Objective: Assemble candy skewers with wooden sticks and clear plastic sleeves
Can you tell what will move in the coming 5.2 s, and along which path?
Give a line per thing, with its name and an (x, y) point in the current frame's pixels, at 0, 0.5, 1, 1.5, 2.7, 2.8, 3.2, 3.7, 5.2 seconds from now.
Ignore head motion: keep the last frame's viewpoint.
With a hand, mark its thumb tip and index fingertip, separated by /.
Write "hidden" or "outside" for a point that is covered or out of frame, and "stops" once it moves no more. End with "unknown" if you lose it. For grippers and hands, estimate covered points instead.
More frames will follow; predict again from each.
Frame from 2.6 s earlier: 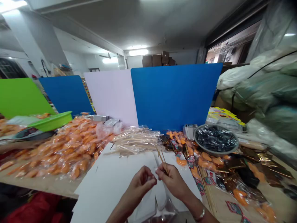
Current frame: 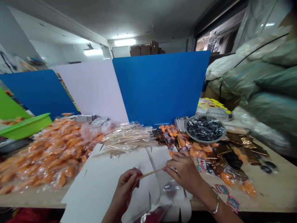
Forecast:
pair of wooden sticks: (154, 172) (146, 176) (146, 197) (148, 195) (142, 212) (142, 214) (139, 210) (135, 179) hidden
clear plastic sleeve: (135, 186) (141, 182) (146, 197) (148, 195) (142, 210) (142, 212) (139, 210) (132, 180) hidden
left hand: (138, 173)/(140, 177) (144, 171)/(145, 179) (146, 170)/(150, 177) (147, 170)/(152, 172) (147, 181)/(149, 184) (146, 181)/(149, 184) (150, 182)/(151, 181) (145, 174)/(147, 179) (132, 144)/(131, 144)
right hand: (166, 166)/(169, 169) (150, 178)/(146, 159) (149, 170)/(148, 158) (151, 165)/(149, 165) (151, 183)/(148, 185) (153, 185)/(147, 187) (149, 185)/(148, 180) (163, 173)/(159, 179) (196, 172)/(198, 177)

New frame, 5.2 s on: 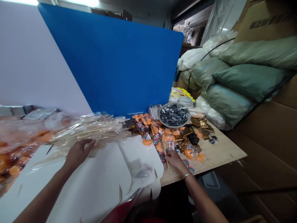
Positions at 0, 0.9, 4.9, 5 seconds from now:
pair of wooden sticks: (165, 154) (172, 171) (152, 157) (145, 161)
left hand: (95, 141)/(94, 142) (144, 168)/(144, 173) (92, 222)/(92, 217) (118, 198)/(122, 193)
right hand: (166, 157)/(167, 160) (168, 167)/(171, 171) (149, 165)/(150, 167) (145, 170)/(148, 171)

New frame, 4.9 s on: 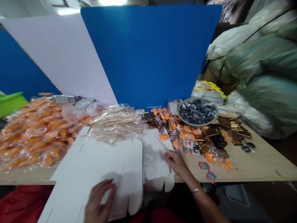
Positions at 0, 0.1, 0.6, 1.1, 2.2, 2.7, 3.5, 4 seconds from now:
pair of wooden sticks: (167, 151) (160, 153) (163, 150) (175, 140) (161, 139) (162, 136) (162, 140) (161, 143)
clear plastic sleeve: hidden hidden (152, 167) (156, 161) (149, 169) (146, 171) (142, 171) (144, 173)
left hand: (114, 192)/(114, 187) (134, 179)/(137, 176) (150, 157)/(153, 156) (166, 151)/(161, 150) (148, 159)/(143, 165) (141, 159)/(143, 169) (134, 159)/(138, 158) (141, 167)/(146, 160)
right hand: (163, 157)/(164, 160) (159, 161)/(162, 163) (156, 153)/(159, 157) (163, 148)/(162, 143) (148, 152)/(150, 153) (146, 149)/(154, 156) (145, 152)/(147, 158) (148, 149)/(149, 157)

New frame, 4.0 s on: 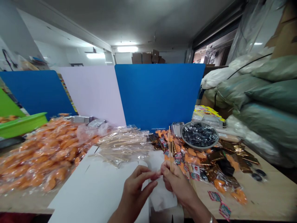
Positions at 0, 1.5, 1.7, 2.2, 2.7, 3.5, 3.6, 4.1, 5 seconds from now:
pair of wooden sticks: (171, 160) (154, 178) (152, 180) (150, 183) (139, 194) (137, 212) (132, 212) (134, 212) (137, 210)
clear plastic sleeve: (158, 189) (126, 191) (126, 192) (132, 192) (133, 206) (137, 211) (132, 212) (134, 211) (138, 209)
left hand: (155, 183)/(159, 176) (127, 180)/(128, 183) (127, 180)/(129, 184) (135, 186)/(138, 188) (141, 180)/(142, 186) (140, 183)/(142, 180) (136, 178)/(141, 183) (139, 179)/(141, 188) (143, 182)/(145, 179)
right hand: (161, 165)/(161, 174) (165, 177)/(167, 183) (164, 178)/(167, 182) (160, 181)/(163, 185) (139, 206)/(145, 161) (138, 174)/(137, 175) (137, 174)/(136, 176) (137, 175)/(133, 176) (142, 171)/(141, 174)

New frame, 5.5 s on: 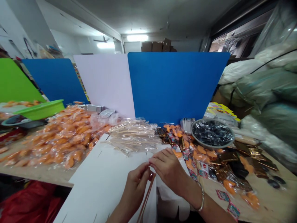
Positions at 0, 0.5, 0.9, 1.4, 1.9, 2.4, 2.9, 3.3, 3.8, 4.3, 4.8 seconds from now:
pair of wooden sticks: (147, 198) (147, 200) (144, 199) (153, 203) (153, 184) hidden hidden hidden hidden hidden hidden
clear plastic sleeve: (147, 197) (147, 199) (144, 198) (153, 202) (153, 184) (136, 126) hidden hidden hidden hidden hidden
pair of wooden sticks: hidden hidden hidden hidden hidden (201, 181) (203, 174) (202, 181) (185, 181) (206, 194) (188, 191)
left hand: (151, 170)/(154, 169) (151, 168)/(154, 166) (150, 171)/(153, 171) (155, 172)/(154, 174) (157, 185)/(155, 189) (139, 126)/(139, 124) (151, 160)/(151, 154) (166, 175)/(166, 175) (184, 193)/(187, 199) (168, 164)/(168, 167) (167, 163)/(167, 167)
right hand: (153, 164)/(150, 166) (168, 147)/(166, 146) (160, 172)/(153, 171) (154, 180)/(157, 181) (158, 182)/(156, 184) (203, 176)/(203, 180) (202, 173)/(205, 181) (196, 181)/(196, 186) (184, 179)/(180, 178) (198, 167)/(197, 174) (173, 166)/(174, 169)

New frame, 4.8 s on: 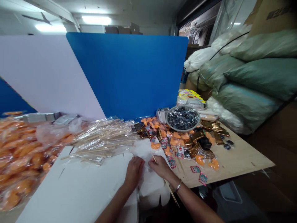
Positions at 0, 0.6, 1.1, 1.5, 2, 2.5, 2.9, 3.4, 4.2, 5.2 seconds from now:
pair of wooden sticks: (166, 181) (153, 182) (156, 184) (158, 182) (158, 184) (158, 184) (156, 182) (156, 183) (156, 183) (158, 164)
clear plastic sleeve: (144, 173) (137, 181) (140, 181) (141, 181) (139, 179) (139, 179) (139, 179) (140, 182) stops
left hand: (143, 162)/(144, 165) (134, 170)/(134, 171) (135, 170)/(132, 162) (137, 173)/(133, 164) (137, 179)/(136, 167) (136, 174)/(135, 167) (135, 168)/(136, 164) (139, 173)/(134, 167) (138, 173)/(140, 174) (139, 172)/(140, 173)
right hand: (150, 162)/(151, 165) (139, 170)/(138, 170) (142, 170)/(142, 171) (139, 171)/(140, 175) (139, 176)/(138, 173) (139, 177)/(138, 179) (140, 177)/(139, 177) (141, 174)/(139, 174) (143, 174)/(142, 176) (156, 162)/(155, 163)

